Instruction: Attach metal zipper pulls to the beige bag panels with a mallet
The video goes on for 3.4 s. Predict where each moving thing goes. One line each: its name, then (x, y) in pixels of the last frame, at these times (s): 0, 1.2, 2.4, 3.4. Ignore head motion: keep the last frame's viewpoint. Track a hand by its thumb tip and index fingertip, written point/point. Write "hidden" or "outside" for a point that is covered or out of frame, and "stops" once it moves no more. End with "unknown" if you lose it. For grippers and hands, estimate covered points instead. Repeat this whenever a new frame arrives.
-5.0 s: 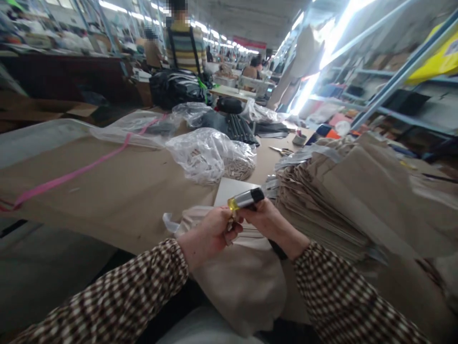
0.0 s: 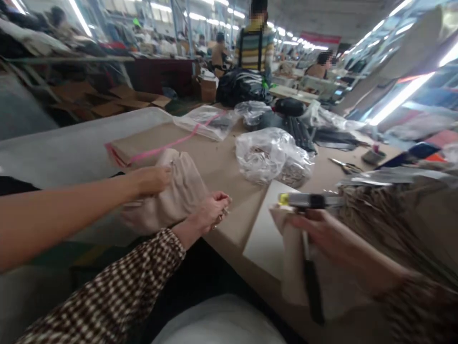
mallet with yellow and black head: (303, 208) (310, 217) (311, 234) (298, 235)
bunch of metal zipper pulls: (220, 217) (263, 232) (269, 252) (277, 250)
beige bag panel: (315, 272) (296, 282) (298, 282) (287, 279)
left hand: (234, 197)/(229, 200) (280, 213)/(278, 215) (302, 252)/(297, 253) (285, 245)/(283, 249)
right hand: (272, 216)/(272, 224) (307, 223)/(306, 225) (300, 248)/(298, 250) (294, 248)/(292, 251)

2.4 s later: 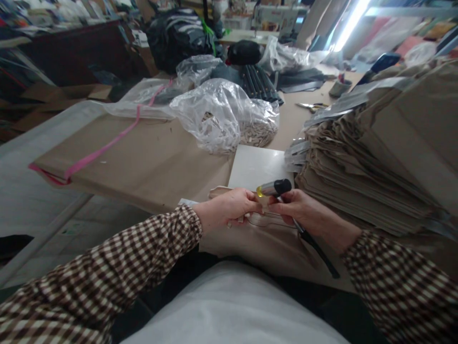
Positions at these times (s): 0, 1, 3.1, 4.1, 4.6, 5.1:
mallet with yellow and black head: (276, 190) (269, 194) (225, 153) outside (335, 142) (245, 186)
bunch of metal zipper pulls: (239, 221) (250, 216) hidden (225, 211) (232, 213) (177, 193)
beige bag panel: (422, 134) (422, 134) hidden (443, 149) (341, 183) (246, 215)
left hand: (269, 210)/(267, 213) (256, 209)/(254, 213) unknown
right hand: (267, 208)/(268, 209) (267, 208)/(267, 210) (220, 164)/(221, 166) outside/(439, 82) unknown

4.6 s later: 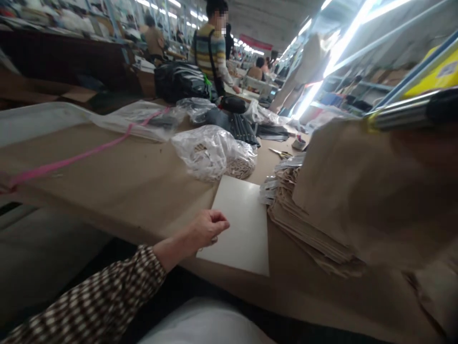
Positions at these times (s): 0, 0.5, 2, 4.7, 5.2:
mallet with yellow and black head: (294, 187) (227, 213) (237, 178) (422, 229) hidden
bunch of metal zipper pulls: (214, 239) (161, 215) (213, 214) hidden hidden
beige bag panel: (294, 220) (224, 241) (224, 241) outside outside
left hand: (233, 223)/(226, 225) (176, 193)/(173, 196) (236, 183)/(230, 195) unknown

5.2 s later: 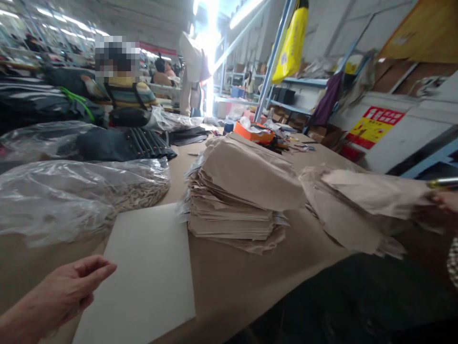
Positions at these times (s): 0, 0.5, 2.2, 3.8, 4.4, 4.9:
mallet with yellow and black head: hidden hidden hidden (128, 247) (151, 244) (153, 251)
beige bag panel: (356, 221) (387, 172) hidden hidden hidden hidden
beige bag panel: (254, 172) (254, 172) hidden (78, 296) outside outside

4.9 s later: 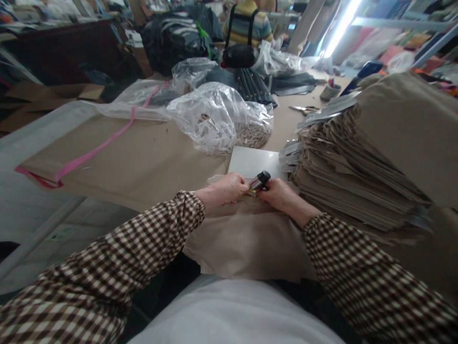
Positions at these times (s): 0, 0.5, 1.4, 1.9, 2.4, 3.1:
mallet with yellow and black head: (260, 183) (258, 181) (255, 179) (251, 179) (257, 181) (257, 179)
beige bag panel: (247, 239) (248, 236) (247, 236) (245, 227) (241, 240) (249, 238)

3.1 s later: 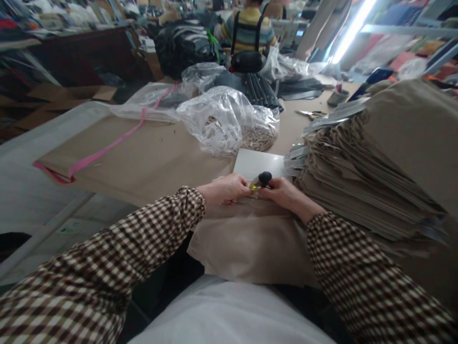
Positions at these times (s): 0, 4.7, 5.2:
mallet with yellow and black head: (262, 182) (263, 161) (293, 194)
bunch of metal zipper pulls: hidden (186, 197) (242, 195)
beige bag panel: (252, 241) (153, 182) (153, 182)
beige bag panel: (417, 136) (254, 220) (242, 229)
left hand: (254, 193)/(247, 196) (203, 175)/(198, 183) (246, 166)/(251, 179)
right hand: (258, 191)/(260, 194) (259, 175)/(259, 178) (291, 203)/(287, 205)

